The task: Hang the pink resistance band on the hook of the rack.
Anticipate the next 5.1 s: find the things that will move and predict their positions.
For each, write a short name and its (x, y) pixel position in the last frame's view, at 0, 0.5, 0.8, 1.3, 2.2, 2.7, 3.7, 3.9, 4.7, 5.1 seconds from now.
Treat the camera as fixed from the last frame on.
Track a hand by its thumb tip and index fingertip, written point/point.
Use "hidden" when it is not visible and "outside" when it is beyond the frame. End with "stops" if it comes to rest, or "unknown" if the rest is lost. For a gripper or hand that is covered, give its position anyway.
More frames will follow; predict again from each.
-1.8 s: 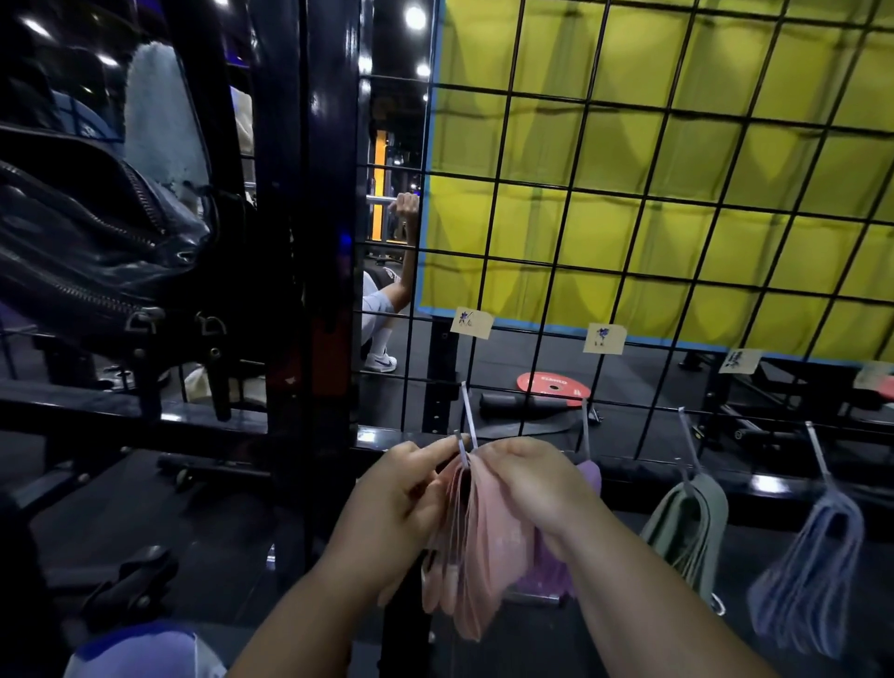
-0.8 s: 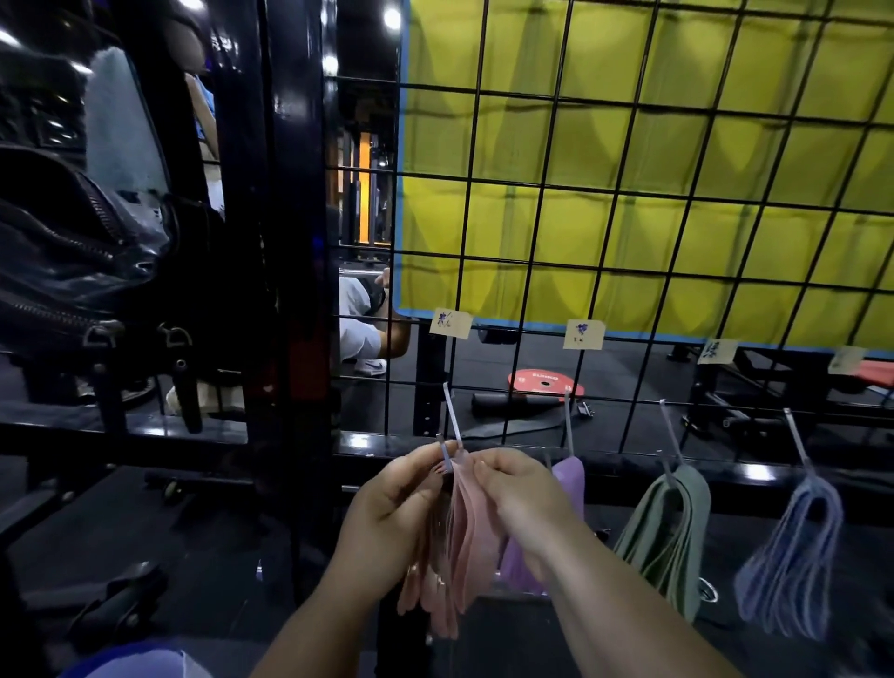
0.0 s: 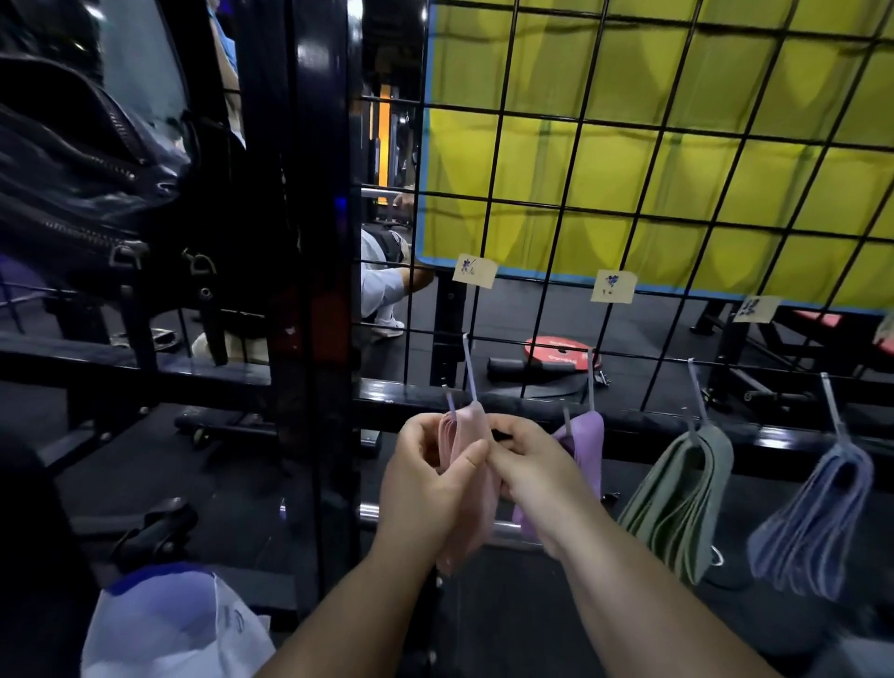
bunch of pink resistance bands: (471, 486) (467, 479) (463, 475) (459, 481) (462, 475) (455, 473) (458, 479) (464, 487) stops
left hand: (485, 445)/(459, 423) (491, 473)/(489, 484) (486, 493)/(478, 481) (477, 498)/(472, 487) (471, 515)/(476, 542) (434, 410)/(448, 400) (451, 393)/(468, 396) (459, 386)/(470, 391) (455, 402)/(466, 406) (463, 402)/(456, 421)
right hand: (475, 427)/(461, 419) (477, 480)/(471, 470) (479, 496)/(474, 482) (483, 493)/(470, 470) (475, 490)/(465, 511) (480, 458)/(478, 453) (481, 401)/(457, 413) (485, 395)/(463, 414) (478, 419)/(473, 418) (473, 436)/(483, 439)

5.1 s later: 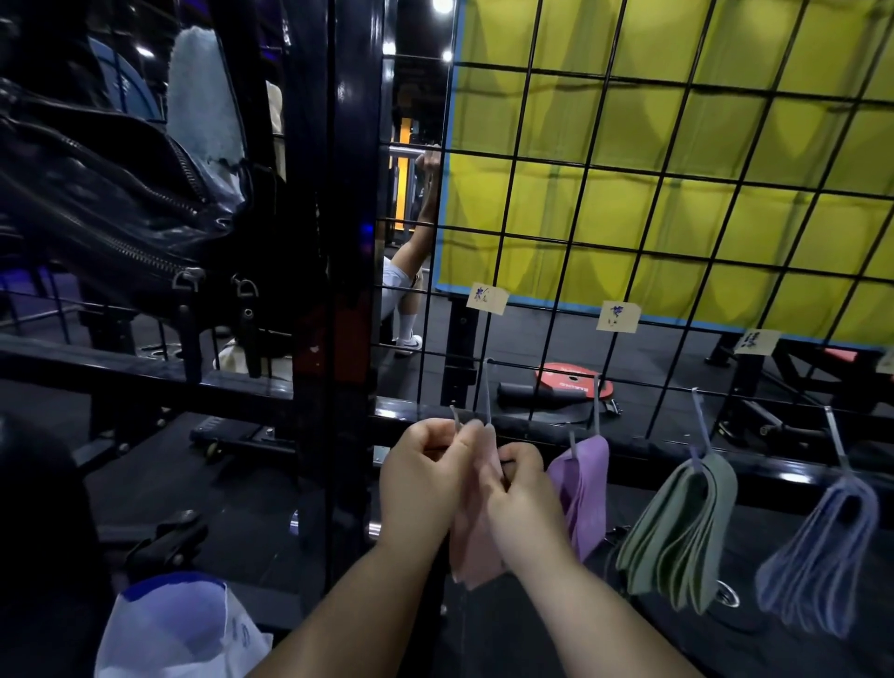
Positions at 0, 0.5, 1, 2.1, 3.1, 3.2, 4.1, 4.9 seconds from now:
bunch of pink resistance bands: (475, 506) (481, 516) (472, 487) (477, 503) (471, 500) (468, 495) (458, 489) (458, 489)
bunch of purple resistance bands: (580, 495) (580, 495) (580, 495) (580, 495) (580, 495) (580, 495) (585, 503) (593, 516)
left hand: (473, 421)/(466, 439) (477, 439)/(477, 450) (465, 501)/(466, 499) (477, 547)/(478, 566) (473, 552)/(457, 567) (467, 557)/(440, 538) (576, 440)/(595, 449) (618, 421)/(634, 439)
right hand: (481, 454)/(491, 458) (484, 457)/(471, 473) (484, 503)/(461, 510) (497, 555)/(480, 576) (495, 556)/(486, 589) (510, 549)/(502, 583) (601, 442)/(595, 453) (625, 432)/(604, 425)

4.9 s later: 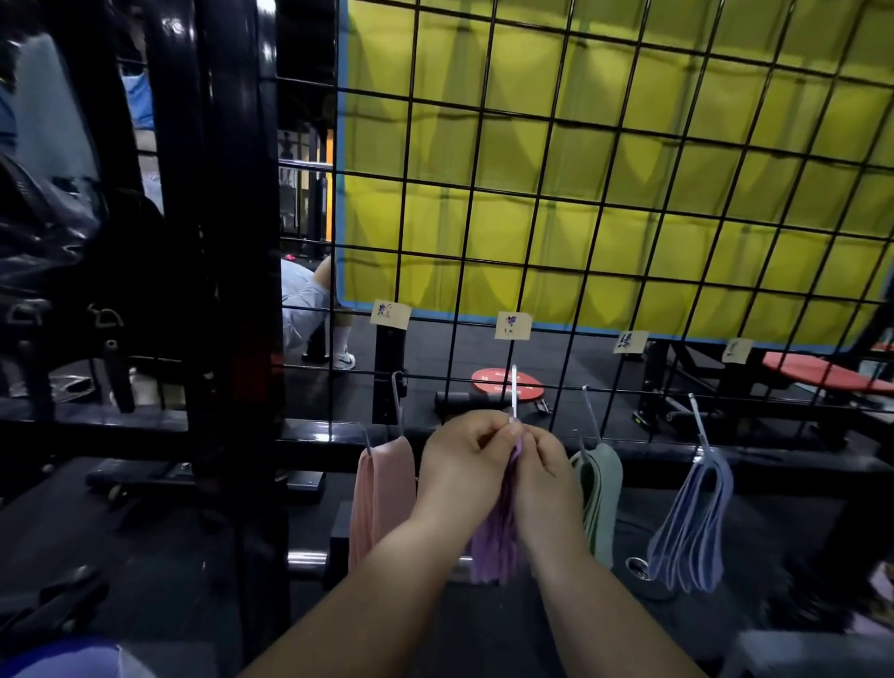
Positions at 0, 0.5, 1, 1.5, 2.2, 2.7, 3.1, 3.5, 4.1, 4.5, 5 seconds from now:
bunch of purple resistance bands: (499, 514) (509, 531) (507, 520) (509, 522) (504, 512) (500, 503) (500, 511) (503, 517) (493, 501) (483, 499) (483, 499)
bunch of green resistance bands: (599, 500) (599, 500) (599, 500) (599, 500) (599, 500) (599, 500) (599, 500) (599, 500) (599, 500) (577, 502) (588, 500)
left hand: (513, 423)/(527, 438) (507, 420)/(518, 437) (486, 440)/(506, 450) (482, 442)/(490, 447) (487, 482)/(497, 511) (496, 527)/(498, 536) (501, 555)/(496, 569) (500, 564)/(497, 578) (485, 555)/(468, 554) (555, 522)/(554, 535) (575, 449)/(569, 430)
right hand: (524, 432)/(507, 427) (522, 433)/(507, 444) (511, 453)/(512, 453) (508, 460)/(504, 486) (507, 496)/(497, 503) (509, 530)/(510, 555) (512, 560)/(515, 588) (514, 567)/(517, 598) (530, 567)/(547, 616) (609, 494)/(601, 525) (611, 464)/(608, 468)

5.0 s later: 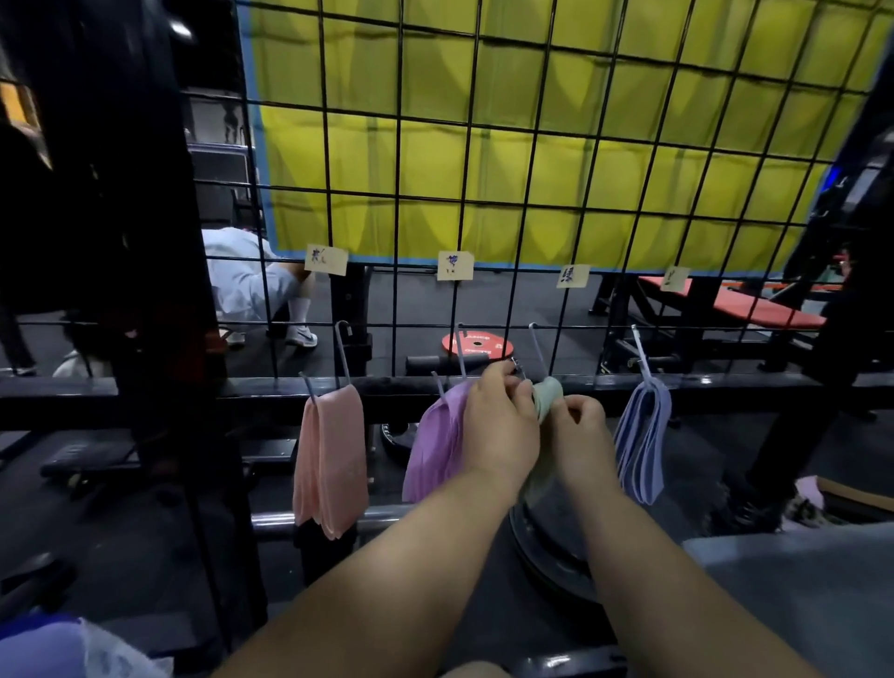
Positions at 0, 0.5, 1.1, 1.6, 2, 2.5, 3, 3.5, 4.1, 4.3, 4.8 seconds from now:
bunch of green resistance bands: (543, 436) (544, 438) (579, 447) (570, 458) (574, 465) (574, 432) (576, 441) (567, 429) (566, 441) (566, 444) (567, 452)
left hand: (522, 382)/(517, 366) (544, 358)/(554, 364) (584, 346)/(583, 361) (561, 369)/(568, 392) (590, 372)/(578, 387) (573, 392)/(553, 375) (565, 401)/(556, 392) (559, 431)/(554, 433) (557, 460)/(551, 473) (553, 468)/(548, 477) (562, 501)/(548, 520)
right hand: (559, 396)/(556, 400) (550, 375)/(541, 380) (585, 381)/(582, 384) (579, 385)/(578, 404) (571, 392)/(575, 410) (567, 414)/(553, 421) (579, 431)/(557, 438) (564, 447)/(547, 453) (568, 466)/(549, 475) (568, 474)/(553, 484) (574, 497)/(556, 514)

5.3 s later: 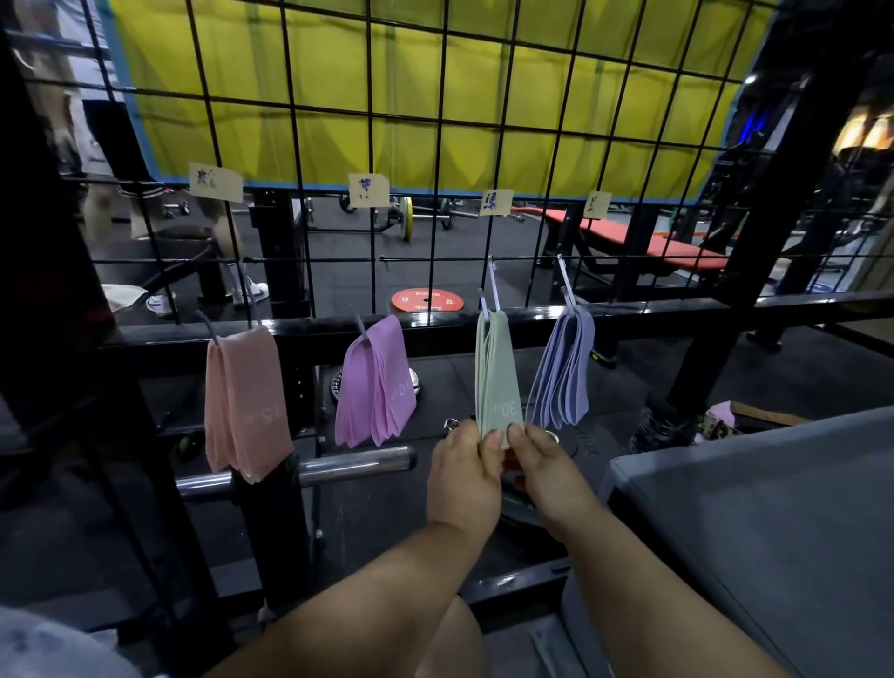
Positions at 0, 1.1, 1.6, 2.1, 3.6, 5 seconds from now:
bunch of blue resistance bands: (562, 369) (565, 359) (582, 344) (577, 354) (606, 357) (592, 351)
left hand: (495, 431)/(486, 454) (513, 349)/(498, 335) (574, 323)/(562, 280) (572, 306)/(547, 283) (587, 281)/(599, 289) (583, 334)/(575, 321)
right hand: (509, 428)/(490, 439) (570, 339)/(560, 358) (606, 312)/(596, 323) (581, 306)/(579, 315) (602, 299)/(592, 309) (595, 355)/(581, 367)

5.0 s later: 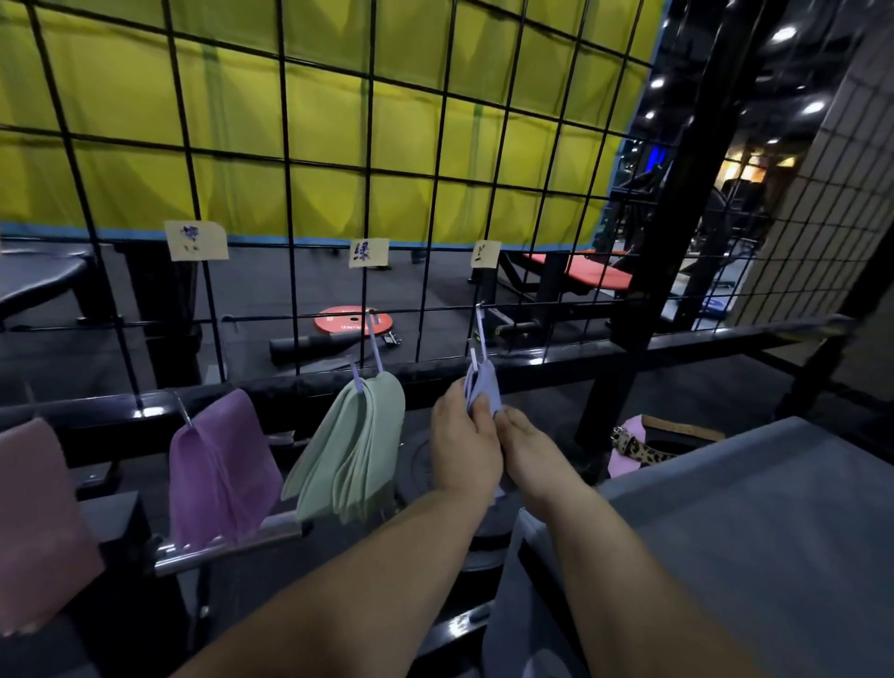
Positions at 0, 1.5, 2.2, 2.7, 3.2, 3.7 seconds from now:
bunch of blue resistance bands: (485, 412) (481, 433) (482, 435) (478, 428) (467, 427) (467, 427)
left hand: (475, 393)/(470, 376) (477, 468)/(473, 481) (476, 477)/(471, 479) (472, 471)/(462, 485) (456, 459)/(450, 485) (490, 469)/(478, 491)
right hand: (491, 413)/(477, 427) (490, 473)/(472, 483) (493, 485)/(476, 482) (499, 472)/(477, 482) (519, 465)/(494, 484) (548, 484)/(521, 519)

